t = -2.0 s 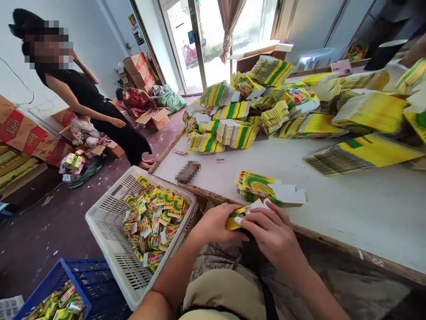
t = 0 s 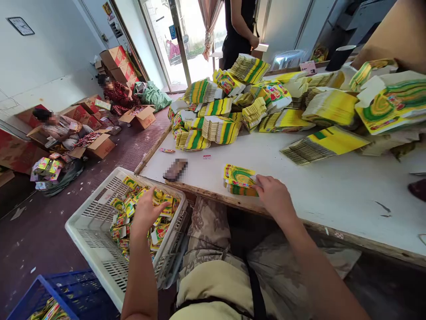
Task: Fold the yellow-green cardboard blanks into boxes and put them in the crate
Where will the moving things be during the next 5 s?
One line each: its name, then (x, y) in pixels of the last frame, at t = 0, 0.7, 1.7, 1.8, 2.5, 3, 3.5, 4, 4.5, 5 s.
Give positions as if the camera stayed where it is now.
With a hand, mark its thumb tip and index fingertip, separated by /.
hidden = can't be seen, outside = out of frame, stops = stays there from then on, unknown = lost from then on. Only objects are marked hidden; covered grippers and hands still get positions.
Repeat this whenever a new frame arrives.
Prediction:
yellow-green cardboard box blank: (242, 177) (239, 177) (212, 203) (212, 204) (209, 205) (229, 201) (230, 206) (223, 210) (223, 209) (204, 197)
left hand: (168, 201)/(158, 187) (213, 217)/(211, 199) (195, 206)/(213, 192) unknown
right hand: (257, 181)/(255, 177) (251, 184)/(249, 176) (215, 211)/(223, 210) (216, 211)/(224, 211) (214, 223)/(219, 207) (249, 207)/(246, 210) (233, 206)/(234, 191) (224, 218)/(220, 199) (234, 216)/(227, 207) (233, 207)/(240, 189)

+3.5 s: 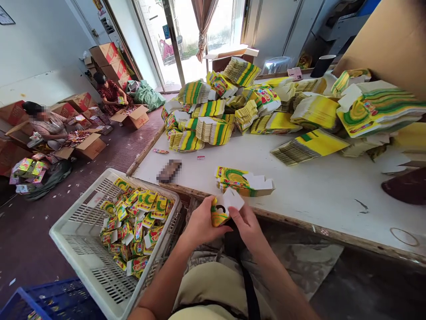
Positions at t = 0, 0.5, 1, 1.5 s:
yellow-green cardboard box blank: (224, 208) (218, 212) (217, 211) (198, 200)
left hand: (227, 229)/(217, 199) (224, 231)/(222, 203) (224, 228)/(216, 203) (198, 215)/(190, 194)
right hand: (227, 208)/(228, 193) (218, 221)/(214, 202) (228, 218)/(221, 209) (227, 209)/(233, 191)

